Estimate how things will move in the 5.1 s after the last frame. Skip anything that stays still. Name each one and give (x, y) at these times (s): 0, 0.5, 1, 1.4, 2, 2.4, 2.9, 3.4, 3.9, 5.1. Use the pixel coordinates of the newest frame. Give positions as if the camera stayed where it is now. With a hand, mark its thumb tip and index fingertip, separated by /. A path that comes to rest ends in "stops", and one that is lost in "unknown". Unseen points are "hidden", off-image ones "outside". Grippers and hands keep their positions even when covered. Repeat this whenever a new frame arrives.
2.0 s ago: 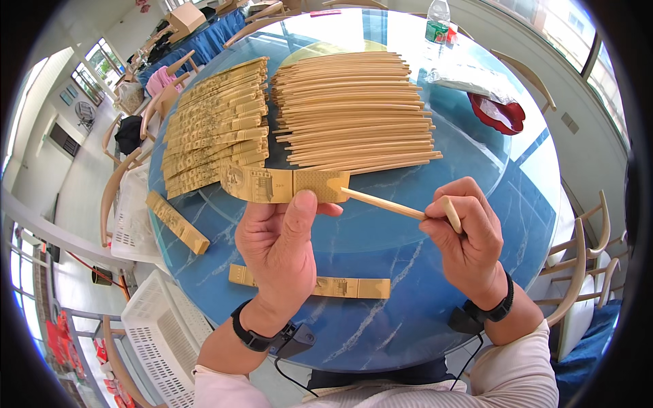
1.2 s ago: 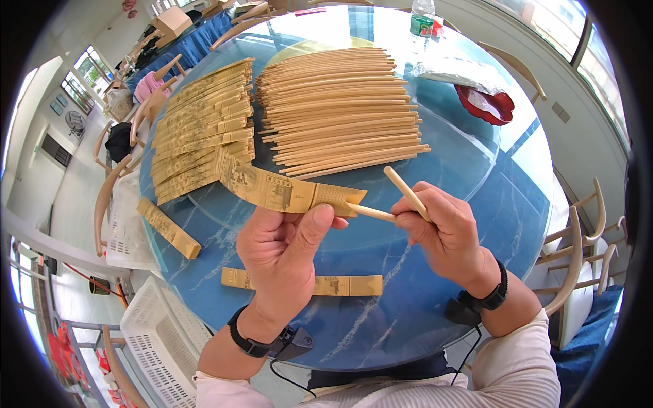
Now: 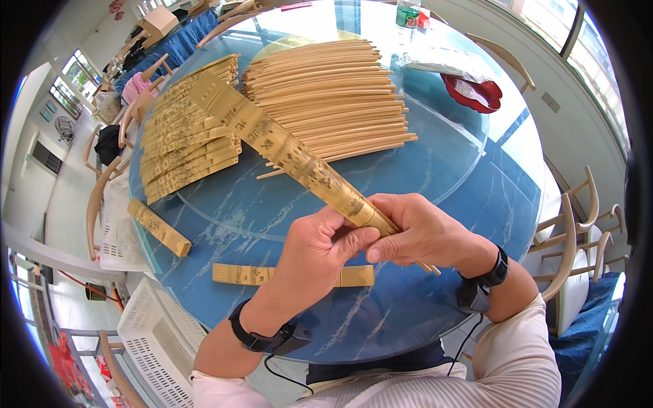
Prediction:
printed tan paper chopstick sleeve: (291, 155) (280, 170) (216, 192) (217, 205) (214, 197) (217, 201) (242, 208) (250, 204) (247, 180) (193, 158)
pair of wooden chopsticks: (393, 233) (385, 241) (339, 227) (335, 240) (306, 215) (310, 224) (331, 240) (343, 248) hidden hidden
left hand: (376, 233)/(373, 216) (319, 194)/(328, 177) (171, 161)/(191, 144) (169, 171)/(192, 188) (158, 165)/(173, 179) (159, 165)/(174, 180) (179, 165)/(198, 180) (214, 167)/(243, 188) (248, 165)/(282, 182) (196, 160)/(197, 158)
right hand: (364, 253)/(352, 226) (363, 260)/(347, 220) (365, 234)/(362, 246) (355, 245)/(350, 259) (368, 220)/(351, 213) (365, 230)/(354, 229) (357, 245)/(353, 243) (349, 251)/(350, 253) (361, 241)/(357, 245) (369, 214)/(368, 220)

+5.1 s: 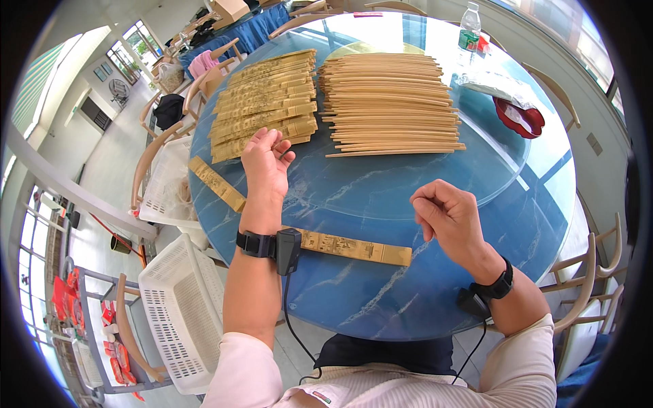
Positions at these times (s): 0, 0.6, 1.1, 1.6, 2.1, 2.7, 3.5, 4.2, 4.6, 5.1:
printed tan paper chopstick sleeve: (329, 244) (329, 244) (329, 244) (329, 244) (329, 244) (329, 244) (366, 253) (379, 208) (368, 191) (321, 165)
pair of wooden chopsticks: (393, 152) (397, 154) (396, 156) (404, 161) (402, 169) (466, 186) (446, 155) (460, 194) (467, 195) (451, 196)
left hand: (270, 132)/(271, 130) (333, 168)/(329, 156) (343, 168)/(344, 151) (341, 171)/(339, 162) (331, 175)/(330, 168) (357, 189)/(352, 187) (375, 263)/(385, 240) (407, 225)/(409, 197) (420, 209)/(423, 207) (367, 176)/(373, 160)
right hand: (417, 200)/(415, 206) (417, 201)/(417, 205) (417, 197)/(416, 204) (421, 193)/(418, 200) (428, 183)/(425, 188) (409, 211)/(409, 185) (461, 156)/(459, 172) (426, 201)/(435, 193) (435, 187)/(444, 180) (436, 201)/(444, 191)

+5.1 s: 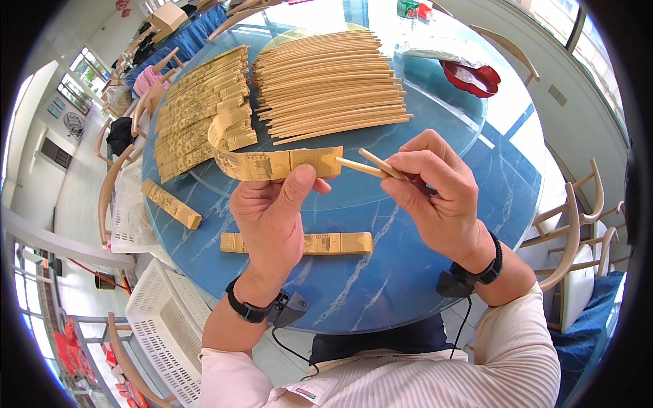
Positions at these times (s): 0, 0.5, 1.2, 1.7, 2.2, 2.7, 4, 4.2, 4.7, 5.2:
printed tan paper chopstick sleeve: (260, 165) (258, 169) (274, 148) (293, 152) (276, 161) (228, 147) (269, 152) (268, 146) (249, 126) (198, 126)
pair of wooden chopsticks: (398, 175) (392, 177) (364, 186) (377, 184) (358, 181) (343, 178) (359, 187) hidden hidden hidden
left hand: (298, 170)/(304, 151) (299, 184)/(300, 158) (307, 171)/(303, 154) (362, 192)/(358, 182) (317, 161)/(330, 157) (234, 138)/(250, 132) (290, 151)/(307, 148) (310, 156)/(319, 150) (335, 156)/(325, 153) (248, 116)/(253, 122)
right hand: (384, 182)/(390, 170) (382, 187)/(387, 170) (370, 194)/(372, 196) (377, 186)/(363, 181) (365, 198)/(361, 156) (366, 191)/(368, 193) (362, 191)/(356, 194) (360, 189)/(355, 194) (363, 180)/(369, 190) (361, 186)/(372, 187)

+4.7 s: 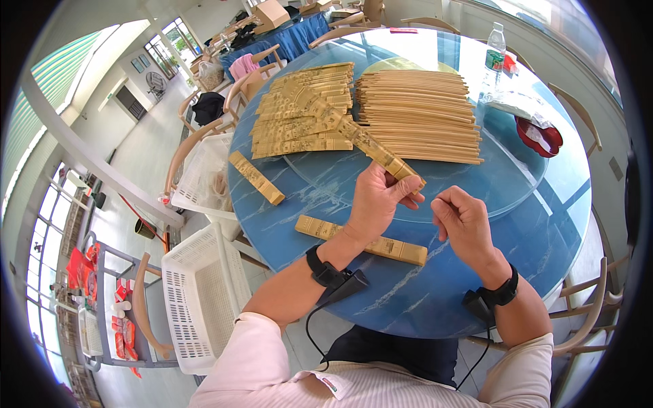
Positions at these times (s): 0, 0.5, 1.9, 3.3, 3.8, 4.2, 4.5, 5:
printed tan paper chopstick sleeve: (352, 133) (307, 119) hidden hidden hidden hidden hidden hidden
printed tan paper chopstick sleeve: (372, 244) (372, 244) (372, 244) (372, 244) (372, 244) (382, 244) (394, 232) (417, 183)
pair of wooden chopsticks: hidden (433, 159) (456, 160) (455, 191) (489, 188) (494, 195) (485, 208) (503, 190)
left hand: (419, 175)/(411, 171) (353, 125)/(354, 131) (392, 166)/(401, 155) (379, 169)/(393, 174) (393, 257)/(398, 235) (390, 260)/(400, 237) (400, 244)/(410, 217) (430, 201)/(434, 201)
right hand: (435, 201)/(437, 211) (433, 204)/(441, 208) (408, 223)/(420, 226) (438, 200)/(439, 204) (461, 172)/(459, 185) (447, 180)/(450, 189) (427, 214)/(441, 215) (450, 185)/(456, 183)

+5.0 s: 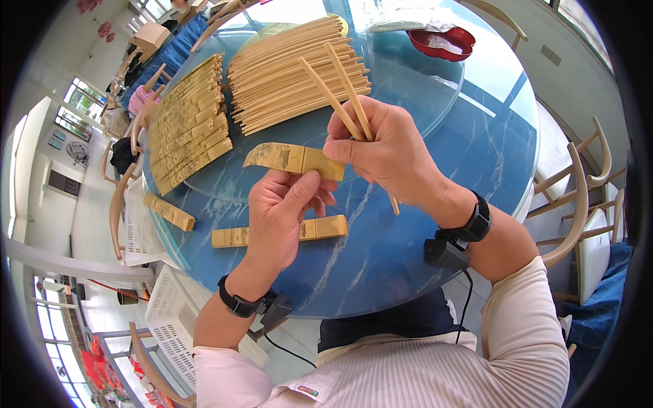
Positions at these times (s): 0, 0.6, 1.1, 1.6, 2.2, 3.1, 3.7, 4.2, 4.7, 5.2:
printed tan paper chopstick sleeve: (286, 157) (237, 137) (233, 138) (231, 140) (228, 146) (238, 136) (258, 113) (249, 140) (214, 141) (207, 160)
pair of wooden chopsticks: (359, 131) (342, 141) (347, 139) (340, 149) (341, 143) (317, 159) (355, 180) (351, 191) (302, 174) (275, 167)
left hand: (308, 172)/(318, 167) (247, 146)/(252, 127) (236, 150)/(238, 126) (237, 150)/(236, 133) (236, 156)/(233, 142) (242, 153)/(243, 155) (328, 177)/(329, 170) (257, 144)/(271, 137) (213, 138)/(222, 131) (191, 146)/(203, 133)
right hand: (324, 142)/(334, 136) (335, 149)/(340, 139) (334, 150)/(339, 140) (330, 157)/(337, 153) (333, 146)/(339, 145) (318, 174)/(324, 177) (307, 193)/(316, 173) (312, 203)/(313, 174) (317, 181)/(322, 194) (310, 187)/(305, 192)

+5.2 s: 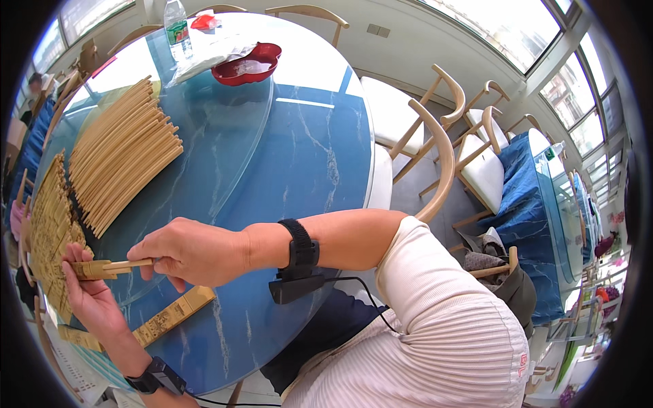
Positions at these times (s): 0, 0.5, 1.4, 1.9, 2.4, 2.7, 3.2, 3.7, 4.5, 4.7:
printed tan paper chopstick sleeve: (84, 270) (103, 263) (76, 249) (99, 254) (81, 229) (52, 264) (71, 264) (52, 281) (76, 283) (74, 286)
left hand: (64, 265)/(68, 247) (90, 259)/(95, 239) (122, 253)/(126, 241) (58, 255)/(62, 256) (111, 229)/(118, 222) (64, 234)/(79, 233) (85, 265)/(70, 262) (46, 266)/(45, 260) (92, 288)/(84, 281) (90, 280)/(84, 275)
right hand: (159, 270)/(159, 277) (152, 277)/(155, 264) (153, 251)/(168, 257) (175, 246)/(189, 250) (176, 228)/(183, 235) (176, 235)/(182, 238) (176, 240)/(182, 242) (170, 247)/(174, 245) stops

